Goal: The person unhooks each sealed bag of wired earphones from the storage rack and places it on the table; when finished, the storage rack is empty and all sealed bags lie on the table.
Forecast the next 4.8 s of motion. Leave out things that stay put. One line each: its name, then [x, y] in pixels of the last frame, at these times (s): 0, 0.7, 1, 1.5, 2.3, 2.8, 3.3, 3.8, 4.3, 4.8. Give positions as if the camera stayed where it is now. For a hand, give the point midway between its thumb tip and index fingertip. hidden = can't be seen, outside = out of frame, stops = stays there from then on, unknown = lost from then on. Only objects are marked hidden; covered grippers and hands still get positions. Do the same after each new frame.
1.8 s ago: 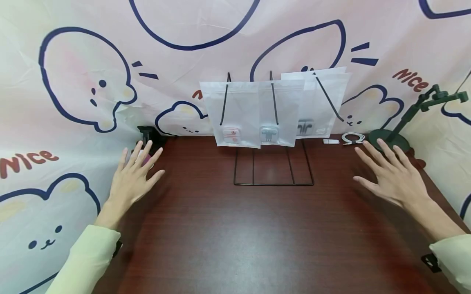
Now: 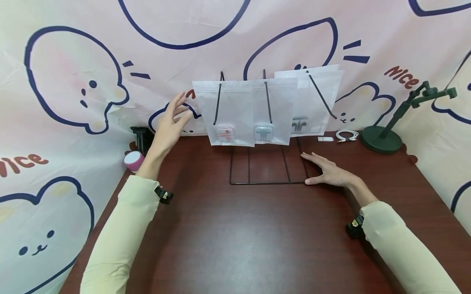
white sealed bag with pink earphones: [227, 114] [226, 114] [225, 116] [223, 132] [219, 151] [210, 156] [197, 164] [203, 160] [207, 163] [213, 166]
left hand: [183, 102] [195, 94] [197, 100] [192, 111] [184, 129] [163, 141] [157, 148] [162, 140] [171, 136] [178, 140]

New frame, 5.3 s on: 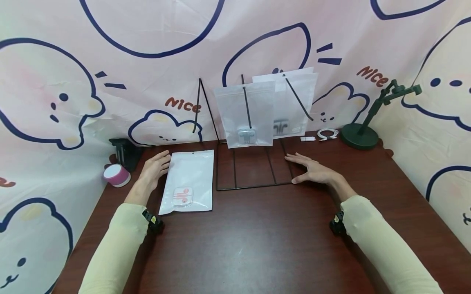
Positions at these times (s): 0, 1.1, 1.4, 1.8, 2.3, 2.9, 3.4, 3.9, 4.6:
white sealed bag with light blue earphones: [247, 115] [247, 115] [247, 115] [247, 115] [247, 116] [248, 132] [249, 145] [250, 154] [238, 173]
left hand: [163, 153] [176, 132] [192, 120] [210, 108] [218, 103] [217, 109] [217, 121] [217, 131] [201, 147]

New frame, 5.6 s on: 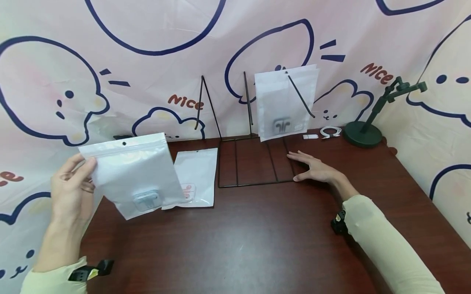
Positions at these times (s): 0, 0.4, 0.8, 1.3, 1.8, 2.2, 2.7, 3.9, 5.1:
white sealed bag with light blue earphones: [134, 175] [109, 182] [112, 182] [130, 173] [149, 170] [160, 173] [166, 174] [156, 179] [156, 179]
left hand: [91, 156] [64, 158] [79, 155] [105, 139] [131, 132] [146, 134] [150, 139] [194, 136] [215, 158]

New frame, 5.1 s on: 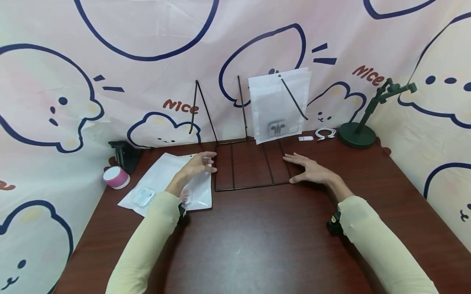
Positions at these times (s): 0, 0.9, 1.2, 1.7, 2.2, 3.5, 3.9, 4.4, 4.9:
white sealed bag with black earphones: [279, 106] [279, 106] [279, 106] [279, 106] [279, 108] [297, 134] [305, 149] [315, 162] [334, 171]
right hand: [282, 169] [286, 165] [301, 142] [311, 102] [305, 97] [314, 104] [324, 117] [337, 127] [353, 139]

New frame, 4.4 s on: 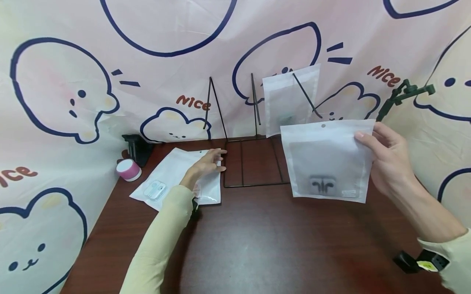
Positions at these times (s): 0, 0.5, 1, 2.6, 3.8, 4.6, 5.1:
white sealed bag with black earphones: [327, 161] [344, 170] [346, 167] [326, 173] [327, 181] stops
right hand: [352, 127] [367, 139] [366, 135] [340, 145] [336, 124] [327, 92] [317, 83]

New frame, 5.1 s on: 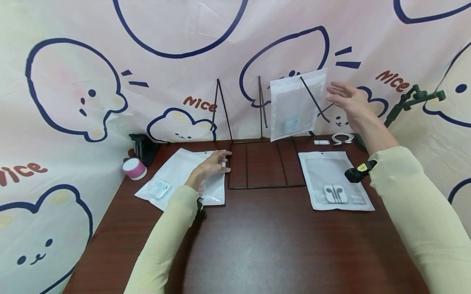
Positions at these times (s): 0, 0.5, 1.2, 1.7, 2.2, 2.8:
white sealed bag with teal earphones: [296, 105] [297, 107] [304, 116] [316, 131] [324, 144] [332, 154]
right hand: [325, 87] [319, 88] [321, 87] [334, 104] [343, 114] [354, 122]

